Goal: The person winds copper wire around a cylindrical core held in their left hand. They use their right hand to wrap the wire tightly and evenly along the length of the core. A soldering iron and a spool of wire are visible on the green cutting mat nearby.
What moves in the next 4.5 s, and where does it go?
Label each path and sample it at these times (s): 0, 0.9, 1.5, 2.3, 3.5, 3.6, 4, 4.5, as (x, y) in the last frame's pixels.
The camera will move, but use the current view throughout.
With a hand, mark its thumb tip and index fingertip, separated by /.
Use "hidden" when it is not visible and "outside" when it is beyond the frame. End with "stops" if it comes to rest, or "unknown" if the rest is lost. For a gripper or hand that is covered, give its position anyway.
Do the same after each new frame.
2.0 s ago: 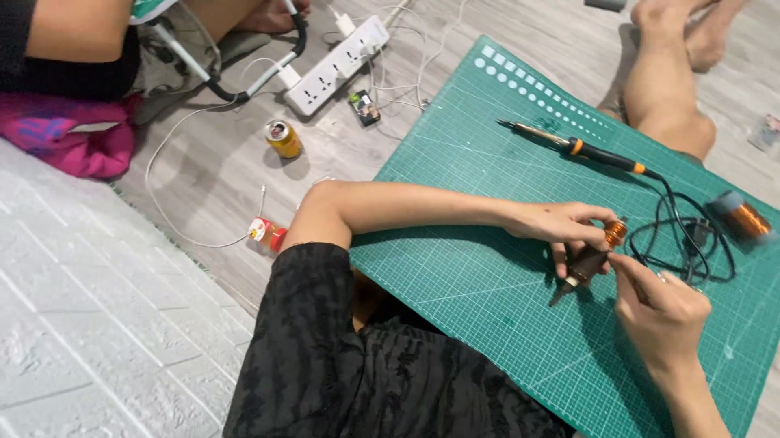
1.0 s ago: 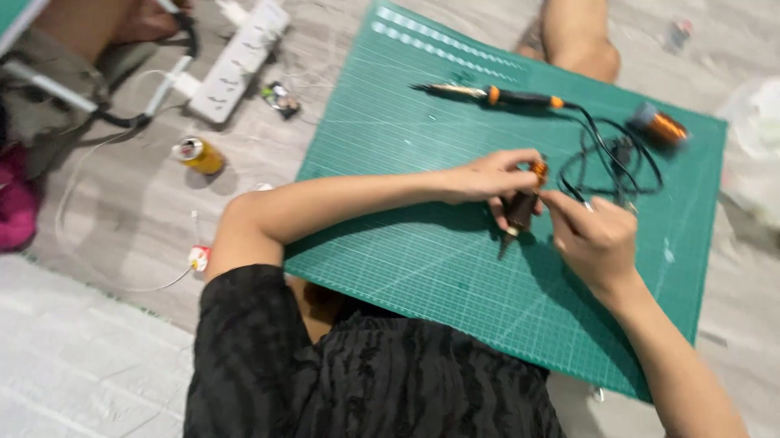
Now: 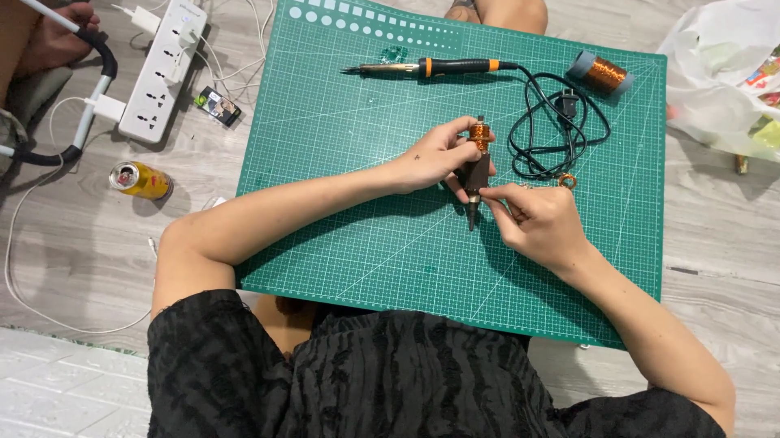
small copper wire coil with loose strand: (567, 181) (532, 178) (532, 177) (532, 177) hidden hidden hidden hidden
left hand: (475, 152)/(492, 139) (476, 178)/(493, 128) (479, 162)/(493, 133) (476, 163)/(491, 133) (469, 181)/(492, 116) (470, 181)/(493, 117) (470, 181)/(494, 115) (469, 180)/(488, 97)
right hand: (498, 196)/(485, 194) (496, 192)/(484, 196) (495, 194)/(485, 198) (495, 194)/(484, 196) (500, 188)/(494, 189) (503, 186)/(495, 184) stops

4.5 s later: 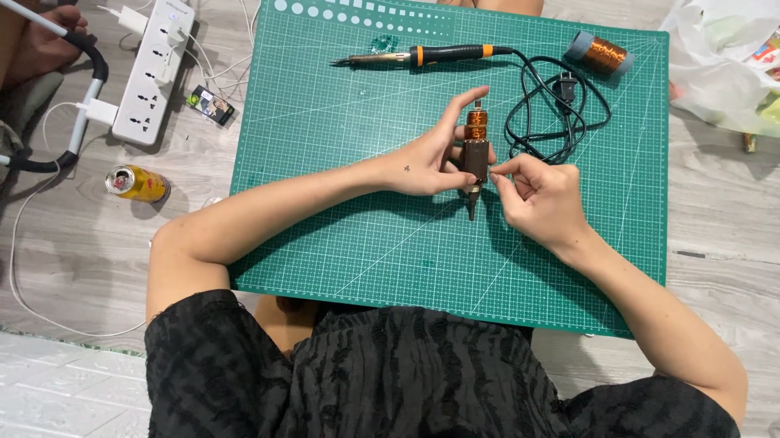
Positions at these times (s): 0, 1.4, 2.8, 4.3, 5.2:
left hand: (467, 174)/(486, 88) (464, 176)/(491, 94) (467, 184)/(504, 109) (467, 184)/(502, 110) (473, 181)/(497, 104)
right hand: (502, 176)/(493, 175) (489, 152)/(478, 156) (504, 148)/(503, 142) (510, 143)/(497, 143) (490, 178)/(490, 177)

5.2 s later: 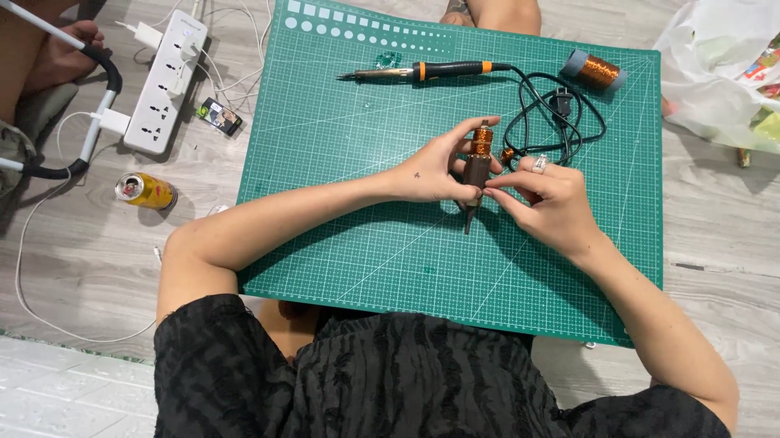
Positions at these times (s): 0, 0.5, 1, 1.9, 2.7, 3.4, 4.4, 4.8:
right hand: (492, 188)/(491, 186) (495, 190)/(491, 198) (495, 192)/(488, 199) (494, 190)/(485, 192) (492, 188)/(494, 192) (486, 190)/(484, 191) (492, 158)/(487, 157) (492, 154)/(491, 151)

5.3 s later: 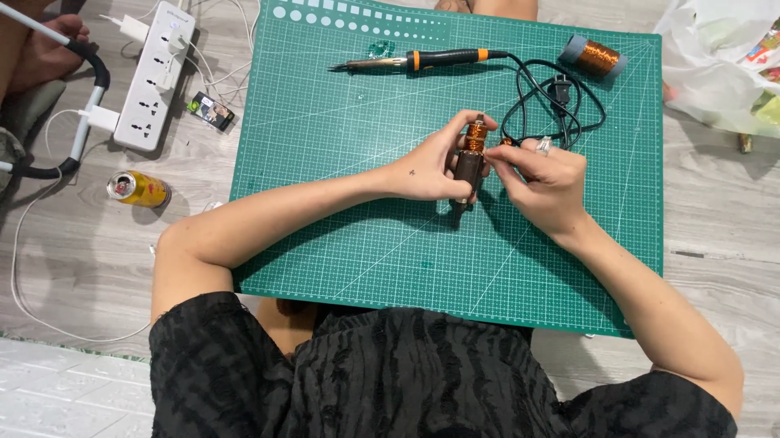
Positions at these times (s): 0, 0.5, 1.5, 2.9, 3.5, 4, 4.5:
small copper wire coil with loose strand: (507, 142) (507, 142) hidden hidden hidden hidden (503, 158)
left hand: (463, 186)/(494, 122) (464, 185)/(498, 120) (473, 188)/(501, 122) (477, 152)/(501, 118) (475, 153)/(499, 119) (479, 153)/(500, 121) (480, 148)/(495, 106)
right hand: (495, 151)/(487, 153) (497, 148)/(487, 152) (494, 151)/(499, 142) (504, 156)/(488, 150) (509, 153)/(493, 154) (505, 151)/(488, 153) (535, 146)/(503, 134)

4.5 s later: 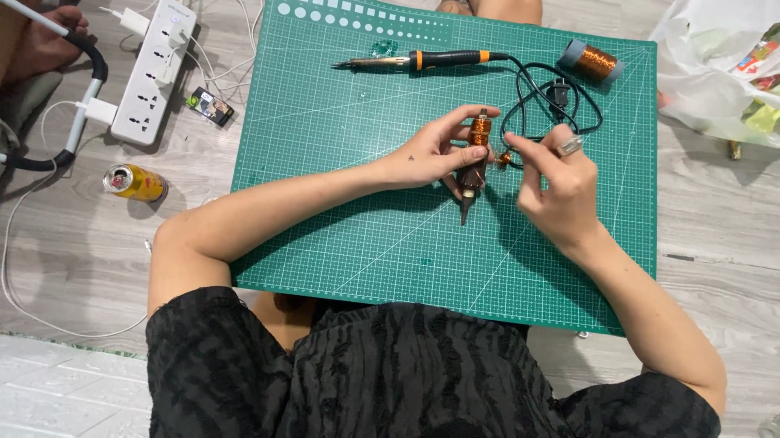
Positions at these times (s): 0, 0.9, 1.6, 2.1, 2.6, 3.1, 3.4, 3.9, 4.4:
left hand: (482, 148)/(497, 108) (480, 136)/(484, 94) (477, 133)/(481, 93) (479, 134)/(488, 99) (486, 169)/(497, 104) (478, 182)/(499, 104) (478, 182)/(500, 101) (469, 177)/(499, 99) (466, 174)/(495, 99)
right hand: (535, 147)/(505, 134) (487, 177)/(481, 178) (503, 176)/(486, 178) (507, 172)/(488, 175) (506, 176)/(487, 176) (504, 169)/(495, 174) stops

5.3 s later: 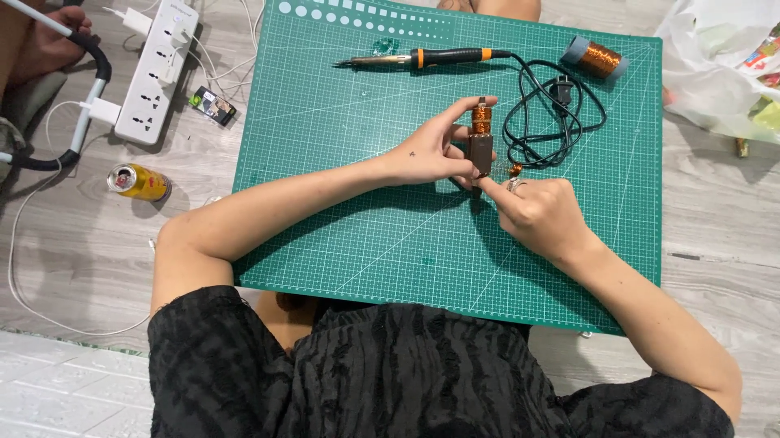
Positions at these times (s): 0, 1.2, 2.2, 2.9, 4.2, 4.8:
dark cylindrical core with copper winding: (480, 150) (484, 150) (470, 136) (474, 144) (481, 145) (493, 197)
left hand: (470, 168)/(494, 97) (486, 171)/(494, 96) (485, 157)/(485, 97) (488, 165)/(489, 108) (483, 160)/(499, 129) (490, 206)/(516, 180)
right hand: (513, 178)/(482, 175) (506, 173)/(506, 168) (542, 170)/(533, 120) (506, 158)/(490, 162) (531, 149)/(514, 152) (513, 154)/(513, 158)

